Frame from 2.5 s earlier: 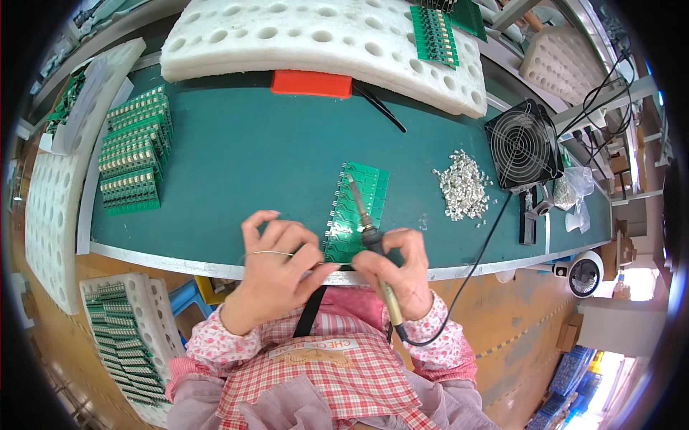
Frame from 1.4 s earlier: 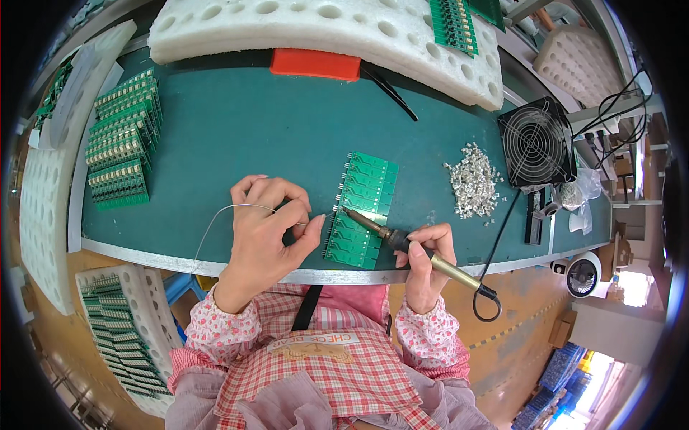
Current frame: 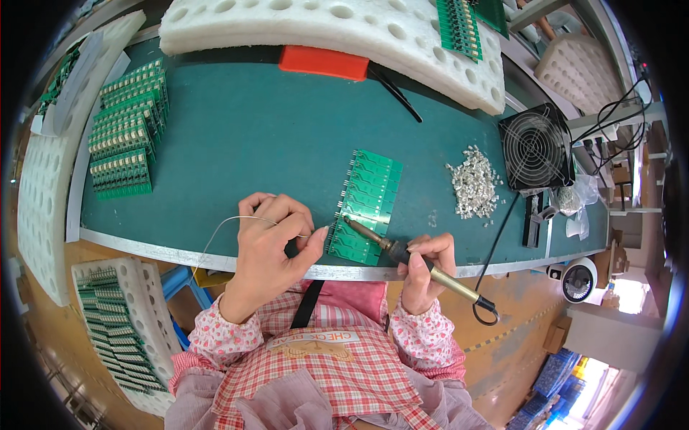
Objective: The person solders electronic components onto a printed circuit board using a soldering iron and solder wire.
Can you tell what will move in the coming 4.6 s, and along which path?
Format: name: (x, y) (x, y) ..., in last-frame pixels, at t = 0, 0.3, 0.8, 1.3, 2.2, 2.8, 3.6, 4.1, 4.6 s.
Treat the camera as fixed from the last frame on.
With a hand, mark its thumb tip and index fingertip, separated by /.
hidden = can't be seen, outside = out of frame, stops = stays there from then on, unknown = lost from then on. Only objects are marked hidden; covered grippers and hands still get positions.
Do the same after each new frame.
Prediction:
right hand: (414, 253)/(419, 248) (409, 258)/(417, 254) (411, 261)/(418, 255) (408, 256)/(414, 250) (424, 264)/(425, 259) (411, 263)/(415, 258) stops

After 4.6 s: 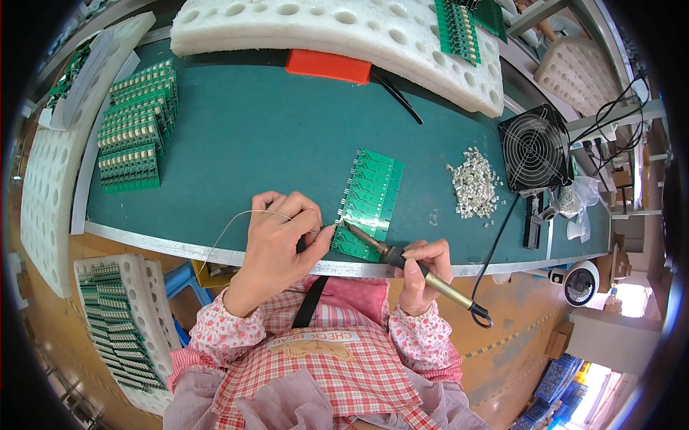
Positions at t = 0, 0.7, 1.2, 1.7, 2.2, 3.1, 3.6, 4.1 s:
left hand: (323, 230)/(307, 240) (319, 239)/(299, 250) (320, 238)/(300, 249) (323, 238)/(305, 247) (327, 234)/(306, 242) (322, 235)/(308, 244) (315, 248)/(302, 253) (321, 251)/(307, 254)
right hand: (407, 260)/(414, 255) (417, 271)/(418, 264) (411, 267)/(411, 263) (409, 268)/(410, 264) (415, 267)/(417, 261) (404, 268)/(409, 263) (422, 271)/(422, 266) (410, 272)/(411, 265)

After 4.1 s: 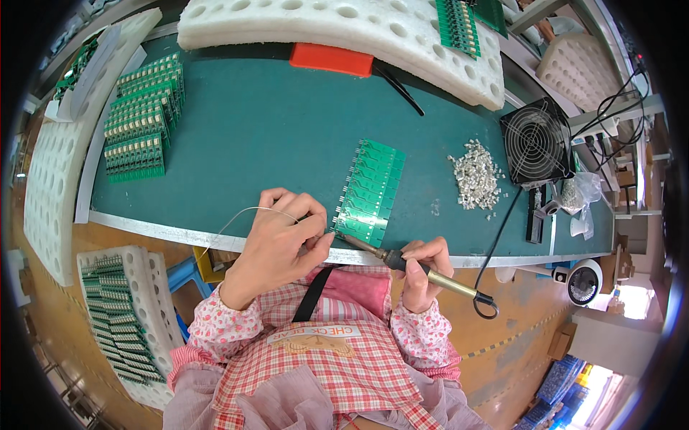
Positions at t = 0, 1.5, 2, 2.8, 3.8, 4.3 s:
soldering iron: (412, 267) (410, 266) (410, 267) (467, 235) (454, 240) (464, 233)
thin solder wire: (269, 209) (271, 207) (268, 206) (307, 202) (280, 149) (342, 119)
green circuit board panel with pins: (368, 195) (368, 195) (368, 195) (377, 186) (353, 146) (381, 138)
left hand: (323, 238)/(309, 241) (326, 234)/(314, 236) (323, 232)/(311, 234) (385, 219)/(364, 219) (330, 158)/(337, 147) (360, 136)/(365, 130)
right hand: (412, 260)/(413, 254) (405, 260)/(410, 255) (405, 260)/(409, 255) (474, 229)/(471, 222) (453, 227)/(457, 220) (467, 230)/(468, 220)

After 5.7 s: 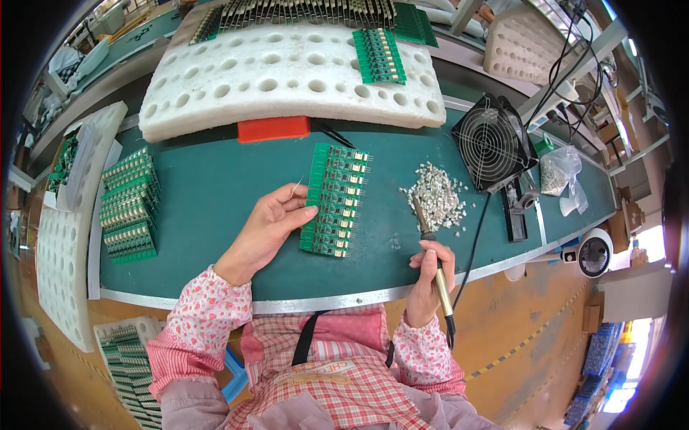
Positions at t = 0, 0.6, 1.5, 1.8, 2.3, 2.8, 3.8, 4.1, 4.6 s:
thin solder wire: (295, 189) (296, 194) (301, 205) (302, 208) (303, 208) (305, 205) (306, 208) (305, 205) hidden
green circuit board panel with pins: (335, 201) (329, 226) (324, 242) (322, 247) (322, 246) (320, 245) (323, 247) (323, 245) (104, 236)
right hand: (432, 252)/(423, 244) (431, 251)/(422, 244) (431, 249)/(423, 243) (434, 249)/(423, 241) (433, 249)/(424, 242) (434, 250)/(424, 241) (428, 249)/(421, 241) (429, 249)/(421, 241) (415, 247)/(414, 239)

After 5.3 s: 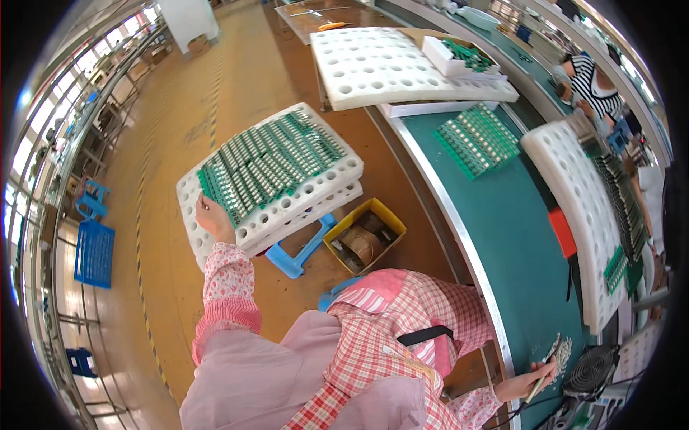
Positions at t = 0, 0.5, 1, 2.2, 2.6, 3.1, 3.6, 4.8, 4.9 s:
soldering iron: (543, 376) (546, 373) (545, 372) (545, 374) (544, 373) (540, 374) outside outside outside
green circuit board panel with pins: (216, 195) (216, 216) (224, 221) (231, 205) (223, 213) hidden hidden hidden hidden
green circuit board panel: (462, 149) (462, 149) (462, 149) (462, 149) (462, 149) (467, 149) (472, 149) (534, 292) (538, 291)
left hand: (204, 198)/(203, 192) (212, 225)/(211, 218) (215, 229)/(209, 227) (227, 194)/(209, 196) (218, 249)/(227, 253) (467, 166)/(477, 152) (467, 161)/(467, 135) (502, 318)/(516, 310) (498, 317)/(509, 307)
right hand: (553, 365)/(553, 357) (555, 364)/(557, 355) (555, 365)/(557, 356) (556, 365)/(557, 356) (553, 368)/(552, 361) (540, 364)/(541, 360) outside (518, 324)/(521, 328) (519, 320)/(520, 327)

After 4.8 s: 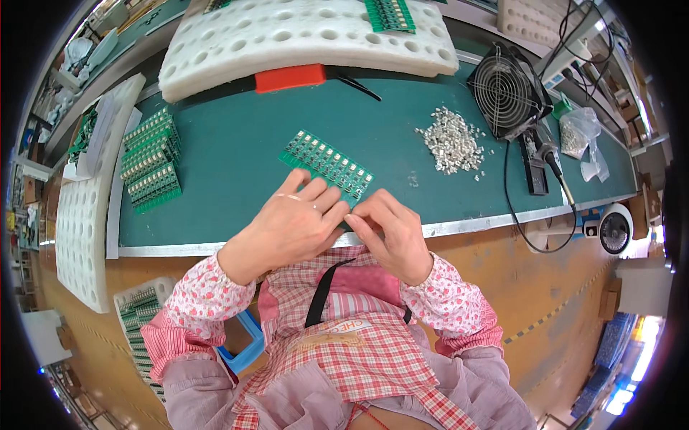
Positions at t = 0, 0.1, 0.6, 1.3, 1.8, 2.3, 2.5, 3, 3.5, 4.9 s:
thin solder wire: (296, 198) (288, 206) (238, 144) (310, 95) (320, 100) (336, 109) (340, 109) (336, 114) (329, 106) (341, 99)
green circuit board panel: (327, 168) (325, 168) (327, 168) (323, 156) (324, 166) (332, 173) (332, 174) (325, 180) (314, 179) (325, 156)
small white electronic component: hidden hidden hidden hidden (355, 130) (354, 132) (356, 133) (347, 137) (336, 138) (338, 109)
left hand: (338, 230)/(333, 212) (333, 237)/(324, 223) (286, 150)/(273, 158) (322, 122)/(323, 109) (329, 129)/(331, 120) (340, 137)/(344, 128) (342, 139)/(346, 130) (337, 144)/(337, 134) (334, 143)/(330, 133) (337, 133)/(340, 127)
right hand: (353, 219)/(362, 215) (347, 218)/(358, 217) (352, 200)/(376, 170) (421, 141)/(427, 130) (362, 127)/(358, 122) (361, 132)/(369, 118) (363, 135)/(372, 120) (357, 139)/(355, 127) (347, 140)/(347, 138) (427, 132)/(429, 124)

